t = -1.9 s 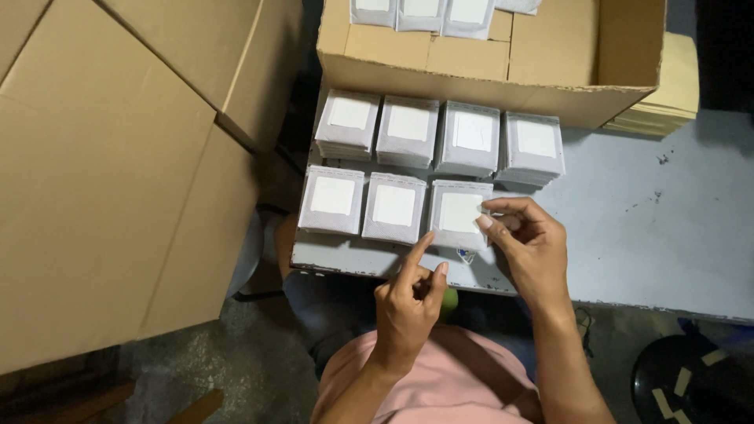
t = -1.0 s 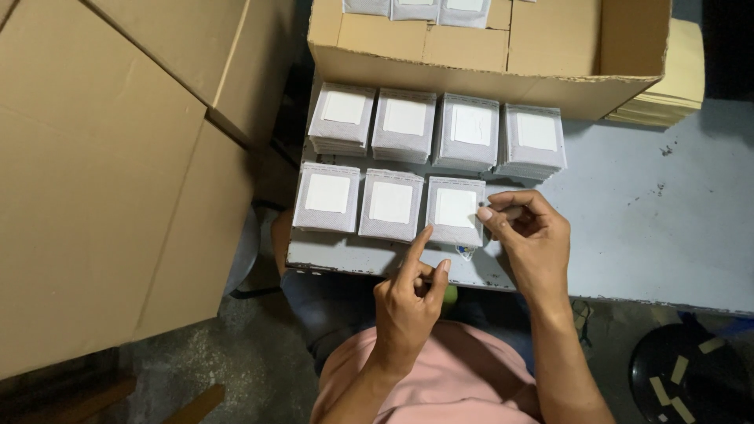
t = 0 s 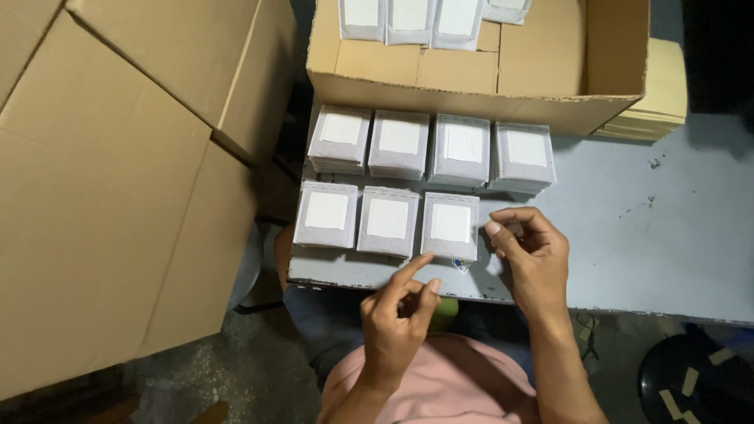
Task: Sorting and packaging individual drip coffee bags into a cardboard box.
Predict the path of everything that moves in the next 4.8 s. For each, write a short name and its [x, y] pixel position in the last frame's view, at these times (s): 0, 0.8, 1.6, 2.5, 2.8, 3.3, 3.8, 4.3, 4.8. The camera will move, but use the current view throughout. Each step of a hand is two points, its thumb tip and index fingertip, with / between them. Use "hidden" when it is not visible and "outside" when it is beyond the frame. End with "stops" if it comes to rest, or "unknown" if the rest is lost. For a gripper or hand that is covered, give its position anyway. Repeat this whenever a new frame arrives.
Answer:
white drip coffee bag: [508, 7] [508, 7] [508, 7] outside outside [525, 115] [500, 233] [486, 234] [474, 235]
left hand: [436, 284]/[429, 256] [425, 119]/[418, 81] [460, 30]/[453, 11] [466, 32]/[456, 18] [471, 12]/outside [517, 91]/[502, 88] [486, 207]/[492, 215] [473, 256]/[457, 234] [445, 261]/[435, 232]
right hand: [491, 224]/[494, 221] [541, 144]/[540, 127] [532, 0]/outside outside outside [541, 100]/[545, 92] [527, 204]/[512, 205] [482, 261]/[487, 237] [495, 266]/[486, 228]

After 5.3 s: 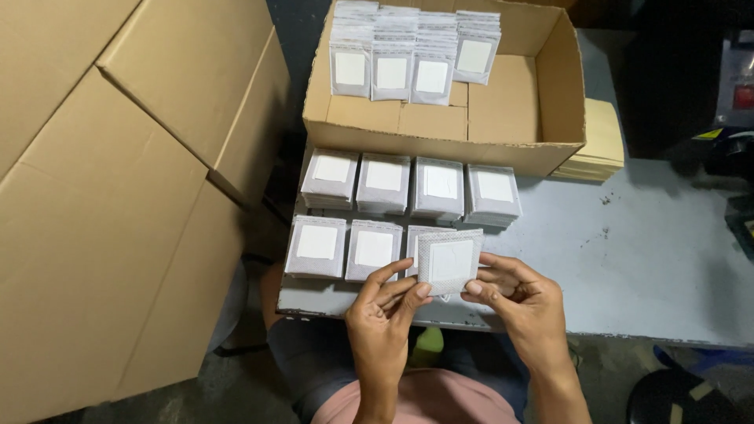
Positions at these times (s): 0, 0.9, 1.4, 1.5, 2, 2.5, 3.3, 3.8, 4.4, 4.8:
white drip coffee bag: [449, 261] [458, 287] [443, 291] [444, 289] [439, 289] [443, 287] [468, 253] [432, 254] stops
left hand: [426, 286]/[411, 263] [434, 303]/[434, 273] [423, 289]/[429, 289] [443, 298]/[434, 283] [446, 301]/[432, 274] [447, 308]/[420, 271] [413, 296]/[407, 285] [424, 298]/[409, 267] [426, 299]/[408, 266] [389, 285]/[396, 311]
right hand: [470, 288]/[473, 258] [473, 293]/[475, 286] [465, 288]/[476, 253] [467, 286]/[478, 252] [478, 280]/[487, 253] [476, 287]/[479, 257] [488, 269]/[505, 263] [452, 265]/[464, 259] [452, 264]/[463, 257] [495, 253]/[485, 273]

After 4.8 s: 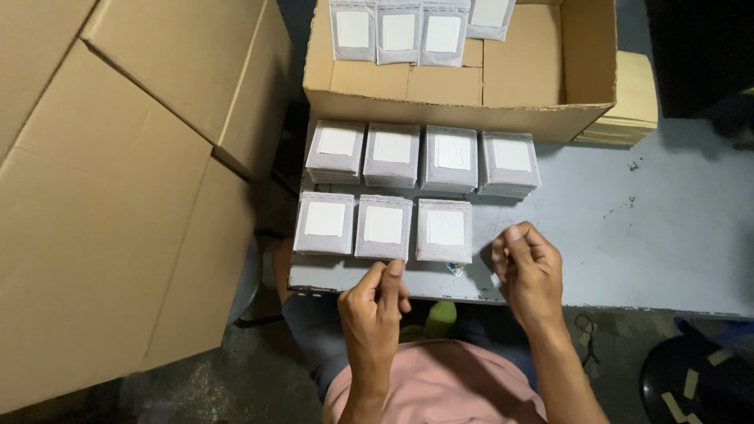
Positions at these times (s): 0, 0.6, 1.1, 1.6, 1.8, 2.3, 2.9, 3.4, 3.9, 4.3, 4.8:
white drip coffee bag: [489, 15] [489, 15] [489, 15] [489, 15] [489, 15] [489, 1] [458, 114] [430, 201] [415, 228] [437, 241] [456, 231]
left hand: [398, 266]/[406, 291] [356, 233]/[345, 223] [368, 164]/[362, 122] [412, 39]/[392, 11] [415, 49]/[403, 21] [435, 38]/[426, 7] [430, 62]/[425, 70] [416, 203]/[411, 202] [393, 198]/[385, 186] [429, 199]/[415, 181] [433, 219]/[418, 195]
right hand: [510, 229]/[500, 250] [502, 228]/[502, 212] [577, 113]/[567, 118] [520, 23]/outside [518, 0]/outside outside [487, 94]/[512, 50] [438, 178]/[444, 181] [424, 219]/[421, 212] [434, 217]/[435, 226] [453, 205]/[457, 218]

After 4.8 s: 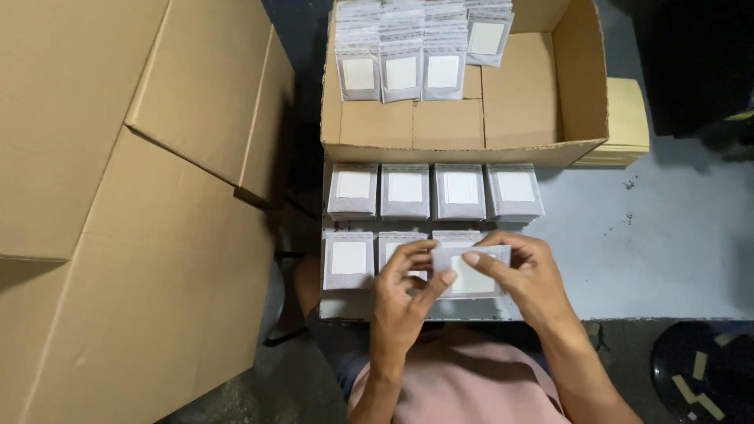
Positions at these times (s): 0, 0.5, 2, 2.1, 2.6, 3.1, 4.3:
white drip coffee bag: [471, 272] [450, 251] [490, 302] [492, 301] [474, 298] [476, 262] [474, 289]
left hand: [452, 273]/[436, 245] [443, 267]/[420, 256] [477, 332]/[466, 304] [477, 335]/[464, 304] [456, 317]/[446, 313] [445, 298]/[438, 275] [460, 292]/[462, 298]
right hand: [468, 254]/[472, 263] [454, 268]/[453, 246] [503, 319]/[499, 300] [507, 317]/[503, 299] [491, 310]/[489, 299] [496, 272]/[499, 249] [473, 289]/[475, 278]

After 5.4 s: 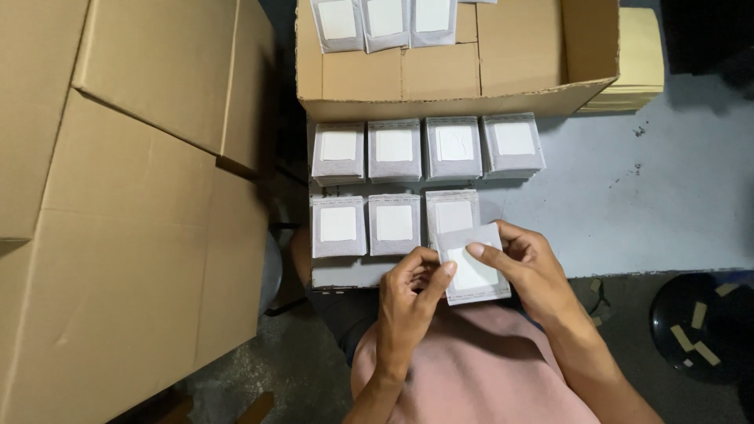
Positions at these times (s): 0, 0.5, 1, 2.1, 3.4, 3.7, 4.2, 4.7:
white drip coffee bag: [474, 265] [447, 257] [450, 248] [457, 218] [453, 219] [454, 218] [460, 239] [460, 239]
left hand: [451, 265]/[447, 273] [433, 254]/[430, 254] [437, 254]/[423, 236] [422, 250]/[413, 232] [434, 252]/[425, 229] [435, 252]/[426, 229] [430, 254]/[418, 229] [393, 136]/[380, 113]
right hand: [469, 246]/[468, 248] [464, 265]/[470, 234] [452, 272]/[448, 249] [473, 226]/[487, 191] [469, 227]/[477, 200] [472, 225]/[478, 200] [497, 209]/[497, 185] [522, 64]/[524, 52]

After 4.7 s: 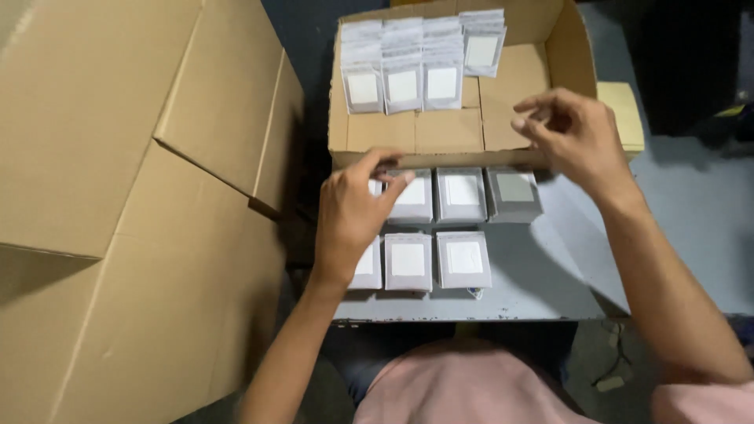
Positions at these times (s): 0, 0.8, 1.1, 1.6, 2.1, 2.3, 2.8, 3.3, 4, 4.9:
white drip coffee bag: [481, 53] [483, 50] [494, 35] [507, 146] [479, 229] [480, 236] [466, 210] [460, 209] [469, 246] [453, 233]
left hand: [412, 178]/[402, 160] [455, 124]/[449, 110] [459, 122]/[454, 106] [485, 126]/[477, 132] [465, 216]/[463, 210] [466, 218]/[472, 224] [467, 231]/[454, 242] [463, 243]/[442, 222] [463, 257]/[448, 222] [452, 250]/[428, 227]
right hand: [516, 124]/[517, 115] [499, 49]/[505, 37] [512, 29]/[509, 27] [516, 141]/[522, 128] [497, 208]/[491, 223] [488, 216]/[487, 228] [477, 235]/[479, 227] [482, 237]/[484, 211] [491, 234]/[489, 213] [492, 227]/[485, 245]

